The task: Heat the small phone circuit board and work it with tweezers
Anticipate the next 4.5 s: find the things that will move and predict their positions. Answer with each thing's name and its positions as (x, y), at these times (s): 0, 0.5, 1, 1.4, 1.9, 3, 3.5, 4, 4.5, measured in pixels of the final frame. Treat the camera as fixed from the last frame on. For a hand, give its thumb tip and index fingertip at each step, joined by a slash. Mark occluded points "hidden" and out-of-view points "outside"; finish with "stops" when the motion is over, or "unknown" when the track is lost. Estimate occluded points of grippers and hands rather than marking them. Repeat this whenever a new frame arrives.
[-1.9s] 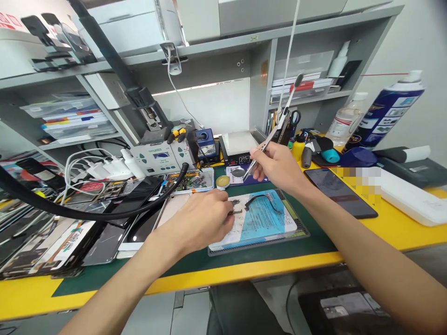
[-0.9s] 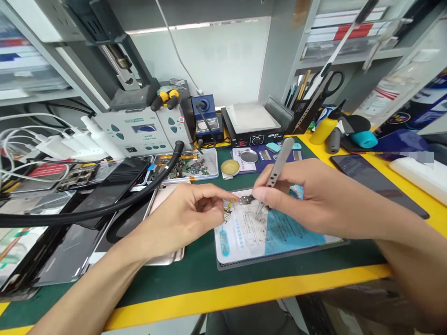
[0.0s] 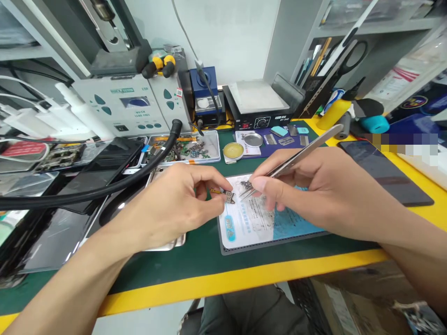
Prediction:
metal tweezers: (292, 162) (288, 166) (288, 167) (289, 167) (293, 170) (289, 169) stops
left hand: (223, 201)/(228, 196) (223, 206)/(227, 203) (226, 206)/(226, 205) (225, 204)/(225, 203) (226, 204)/(228, 202) (224, 202)/(226, 204) (221, 201)/(228, 202) (221, 200)/(234, 206) (223, 203)/(227, 209)
right hand: (254, 186)/(260, 199) (250, 187)/(251, 200) (250, 188)/(249, 200) (251, 187)/(252, 199) (250, 190)/(250, 198) (251, 189)/(253, 204) (249, 191)/(257, 213) (249, 191)/(256, 212) (247, 188)/(249, 205)

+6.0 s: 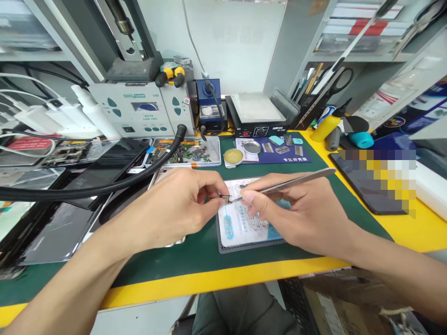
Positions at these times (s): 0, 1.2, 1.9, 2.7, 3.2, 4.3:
metal tweezers: (283, 186) (285, 190) (285, 201) (287, 198) (289, 200) (317, 173)
left hand: (221, 202)/(225, 206) (223, 204)/(224, 206) (224, 204)/(225, 209) (223, 202)/(226, 206) (226, 202)/(224, 208) (222, 194)/(228, 196)
right hand: (249, 197)/(250, 212) (251, 198)/(245, 208) (250, 201)/(242, 210) (252, 199)/(244, 207) (253, 200)/(245, 208) (267, 180)/(263, 189)

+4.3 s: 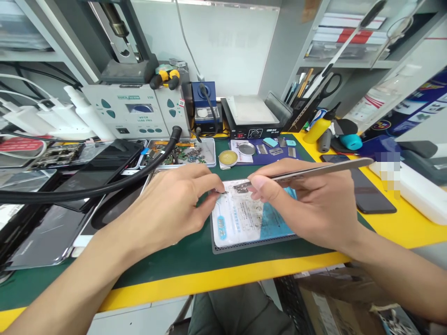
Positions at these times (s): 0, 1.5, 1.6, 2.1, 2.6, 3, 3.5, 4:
metal tweezers: (304, 174) (272, 179) (272, 179) (292, 160) (306, 148) (313, 143) (314, 144) (316, 161)
small phone circuit board: (221, 193) (220, 192) (220, 192) (222, 195) (237, 214) (245, 207) stops
left hand: (215, 194)/(221, 197) (216, 192)/(219, 192) (215, 192)/(218, 193) (226, 203)/(222, 192) (233, 222)/(240, 214) (227, 214)/(234, 206) (228, 206)/(231, 199) (235, 191)/(234, 192)
right hand: (258, 180)/(253, 190) (239, 196)/(239, 199) (240, 194)/(239, 199) (252, 174)/(256, 184) (261, 159)/(263, 169) (268, 155)/(269, 163) (269, 156)/(270, 167) (264, 178)/(264, 186)

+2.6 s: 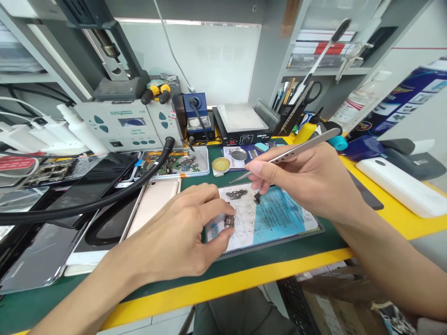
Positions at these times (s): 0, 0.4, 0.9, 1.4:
metal tweezers: (286, 155) (291, 151) (292, 152) (293, 168)
small phone circuit board: (229, 221) (237, 213) stops
left hand: (226, 229)/(233, 220) (220, 221)/(226, 212) (220, 213)/(223, 206) (225, 198)/(226, 199)
right hand: (246, 168)/(250, 176) (252, 164)/(255, 170) (254, 164)/(255, 174) (249, 185)/(249, 193)

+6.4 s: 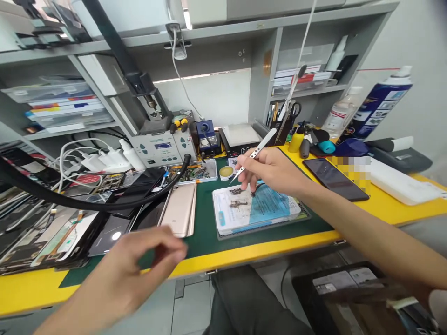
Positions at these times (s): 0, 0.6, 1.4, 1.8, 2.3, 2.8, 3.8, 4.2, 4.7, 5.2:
metal tweezers: (254, 154) (261, 155) (267, 173) (266, 174) (269, 162) (274, 170) (278, 177) (283, 182) (280, 190) (280, 192)
small phone circuit board: (238, 204) (237, 201) (238, 192) (239, 191) (234, 185) (229, 189) (233, 187) stops
right hand: (231, 159)/(240, 175) (245, 157)/(247, 172) (245, 183)/(244, 178) (243, 183)/(242, 180) (249, 169)/(243, 165) (251, 181)/(243, 176) (251, 189)/(243, 183) (253, 188)/(250, 186) (252, 191)/(248, 189) (252, 190)/(247, 190)

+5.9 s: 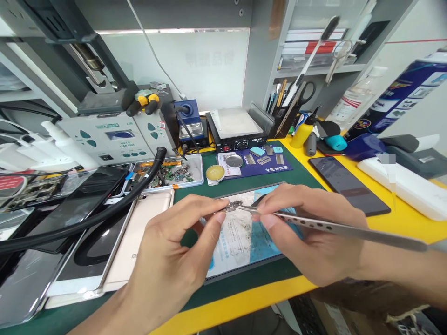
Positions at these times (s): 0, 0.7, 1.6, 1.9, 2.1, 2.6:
metal tweezers: (328, 227) (329, 207) (319, 233) (320, 240) (316, 235) (298, 197)
small phone circuit board: (227, 208) (214, 212) (212, 215) (212, 216) (211, 214) (209, 208)
left hand: (221, 217)/(234, 207) (213, 220)/(224, 205) (213, 226)/(224, 210) (215, 226)/(224, 209) (212, 226)/(221, 207) (208, 217)/(216, 203)
right hand: (267, 214)/(264, 217) (267, 208)/(262, 204) (266, 221)/(256, 223) (266, 224)/(253, 225) (261, 222)/(249, 223) (253, 210)/(250, 209)

